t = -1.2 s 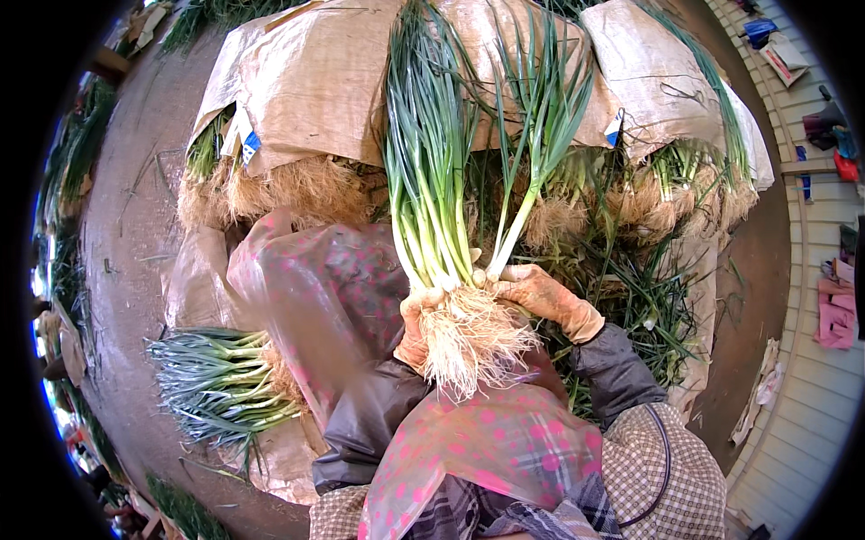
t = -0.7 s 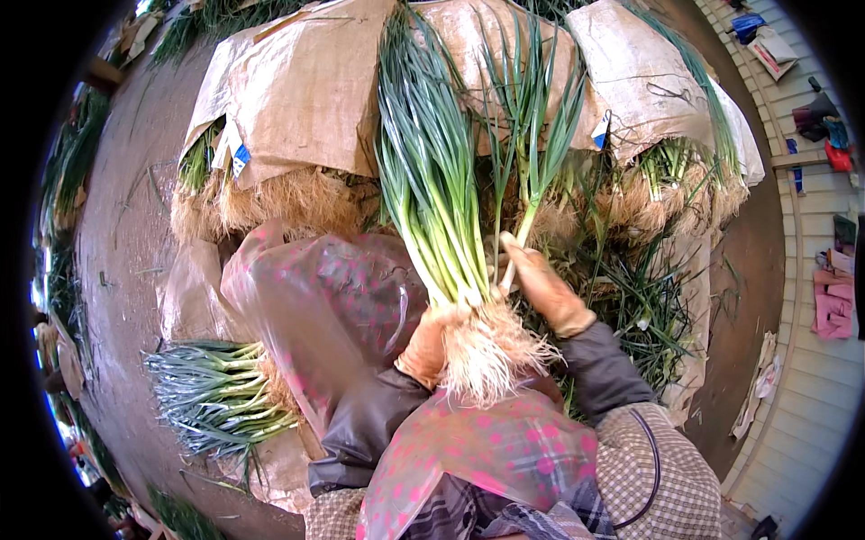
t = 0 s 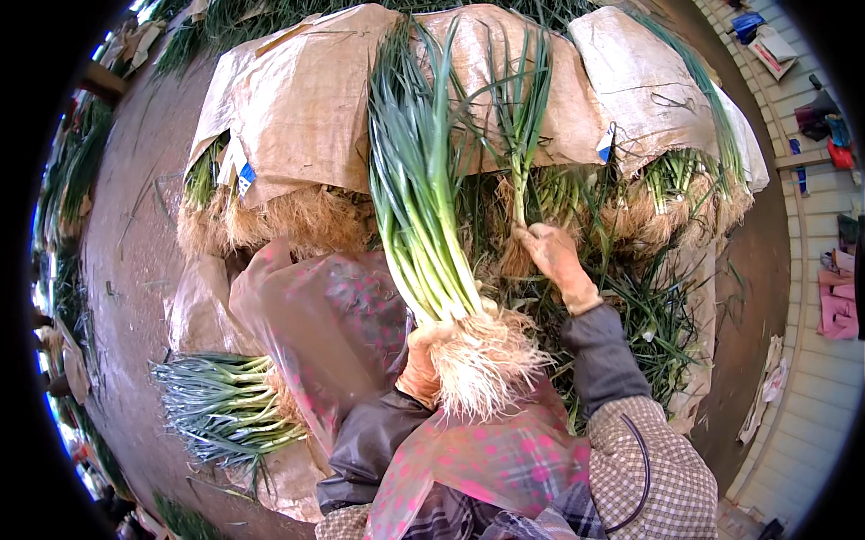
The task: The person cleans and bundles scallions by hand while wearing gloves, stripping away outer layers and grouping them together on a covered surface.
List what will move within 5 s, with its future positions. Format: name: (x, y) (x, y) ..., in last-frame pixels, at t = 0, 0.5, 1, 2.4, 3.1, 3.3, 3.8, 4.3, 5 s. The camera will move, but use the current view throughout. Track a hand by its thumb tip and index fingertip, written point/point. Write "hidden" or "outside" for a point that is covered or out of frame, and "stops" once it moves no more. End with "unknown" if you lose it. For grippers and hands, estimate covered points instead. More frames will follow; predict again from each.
bunch of scallions: (427, 243) (436, 247) (442, 255) (431, 252) (425, 250) (416, 249) (419, 247) (409, 248) (419, 250)
single scallion: (520, 162) (494, 192) (508, 194) (496, 186) (494, 200) (493, 204) (509, 204) (495, 194) (494, 198)
left hand: (446, 328)/(476, 289) (459, 325)/(481, 306) (451, 330)/(491, 298) (446, 330)/(482, 297) (437, 325)/(469, 292) (429, 324)/(459, 286) (428, 319)/(463, 286) (414, 324)/(455, 286) (425, 318)/(462, 282)
right hand: (518, 233)/(521, 241) (481, 238)/(491, 251) (514, 213)/(499, 227) (515, 182)/(495, 183) (545, 240)/(523, 240) (485, 302)/(486, 292) (605, 390)/(614, 388) (518, 189)/(516, 196) (704, 165)/(696, 160)

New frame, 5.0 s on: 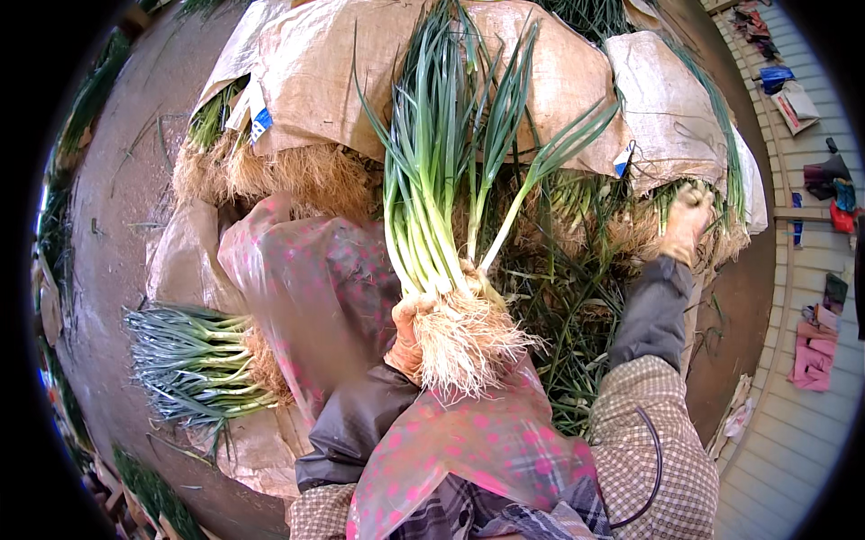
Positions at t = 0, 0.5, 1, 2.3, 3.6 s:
bunch of scallions: (428, 227) (431, 231) (431, 236) (453, 235) (455, 229)
left hand: (427, 297)/(466, 266) (429, 300)/(464, 274) (431, 304)/(462, 278) (460, 318)/(483, 302) (473, 311)/(492, 294)
right hand: (705, 193)/(699, 187) (480, 299)/(480, 297) (499, 291)/(498, 247) (488, 259)/(502, 269) (512, 267)/(510, 265)

